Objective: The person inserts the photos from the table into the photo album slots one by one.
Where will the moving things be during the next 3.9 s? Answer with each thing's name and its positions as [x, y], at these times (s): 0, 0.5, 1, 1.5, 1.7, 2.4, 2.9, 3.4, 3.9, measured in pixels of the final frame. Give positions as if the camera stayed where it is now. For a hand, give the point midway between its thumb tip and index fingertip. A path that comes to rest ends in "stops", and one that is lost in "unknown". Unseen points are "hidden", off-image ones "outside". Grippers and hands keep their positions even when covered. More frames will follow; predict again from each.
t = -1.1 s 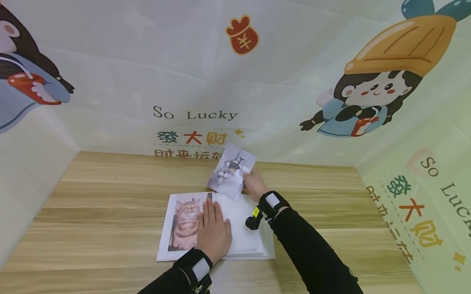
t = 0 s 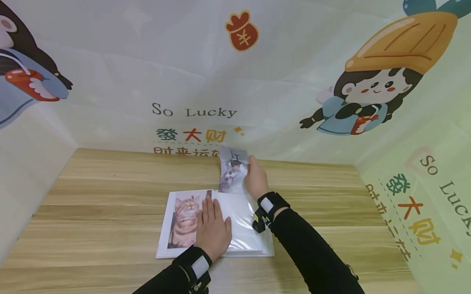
gray cat photo: [233, 171] [232, 177] [233, 186] [232, 187] [233, 188] [233, 203] [235, 214] [234, 218] [233, 220]
right hand: [241, 165] [240, 168] [239, 167] [224, 162] [223, 164] [222, 176] [221, 187] [221, 193] [230, 205]

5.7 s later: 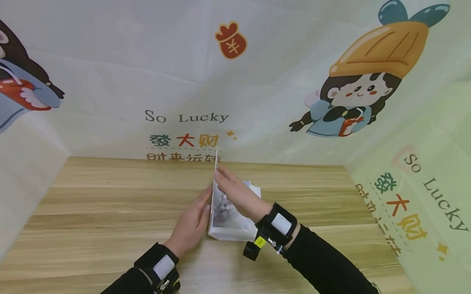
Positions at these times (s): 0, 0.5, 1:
white photo album: [228, 207] [235, 206] [239, 209]
left hand: [206, 193] [209, 203] [214, 207]
right hand: [213, 169] [239, 177] [247, 196]

